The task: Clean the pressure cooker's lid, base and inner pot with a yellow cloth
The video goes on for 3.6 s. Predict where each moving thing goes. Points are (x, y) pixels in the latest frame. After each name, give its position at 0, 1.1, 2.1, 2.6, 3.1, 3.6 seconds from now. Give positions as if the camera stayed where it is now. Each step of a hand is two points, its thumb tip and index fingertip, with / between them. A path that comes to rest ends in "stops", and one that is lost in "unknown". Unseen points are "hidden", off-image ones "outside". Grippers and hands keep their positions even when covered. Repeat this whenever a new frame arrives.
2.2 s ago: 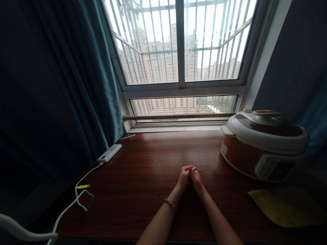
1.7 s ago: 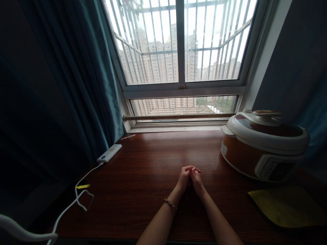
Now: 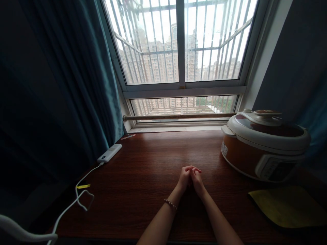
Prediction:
folded yellow cloth: (289, 207) (289, 207) (289, 207) (291, 207) (222, 205) (187, 210)
left hand: (195, 168)/(200, 171) (195, 168)/(197, 174) (195, 169)/(197, 176) (201, 178)/(203, 183) (214, 200)/(218, 191) (179, 222)/(185, 202)
right hand: (190, 168)/(188, 181) (190, 169)/(188, 182) (190, 169)/(188, 184) (256, 206)/(254, 203) (221, 208)/(211, 205) (254, 221)/(249, 209)

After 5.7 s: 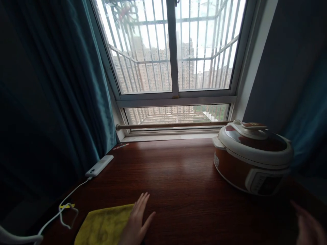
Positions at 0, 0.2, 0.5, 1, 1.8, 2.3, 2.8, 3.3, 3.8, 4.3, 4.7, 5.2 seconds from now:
white and gold pressure cooker: (252, 158) (252, 158) (254, 158) (252, 161) (182, 155) (133, 157) (123, 159) stops
left hand: (152, 211)/(150, 195) (186, 182)/(188, 176) (214, 147)/(215, 145) (206, 142)/(207, 140) (142, 138)/(147, 138) (87, 147)/(94, 147) (96, 145)/(88, 143) (187, 179)/(185, 170) (191, 185)/(187, 173) (193, 189)/(190, 175) (193, 189)/(194, 182) (193, 187)/(195, 185)

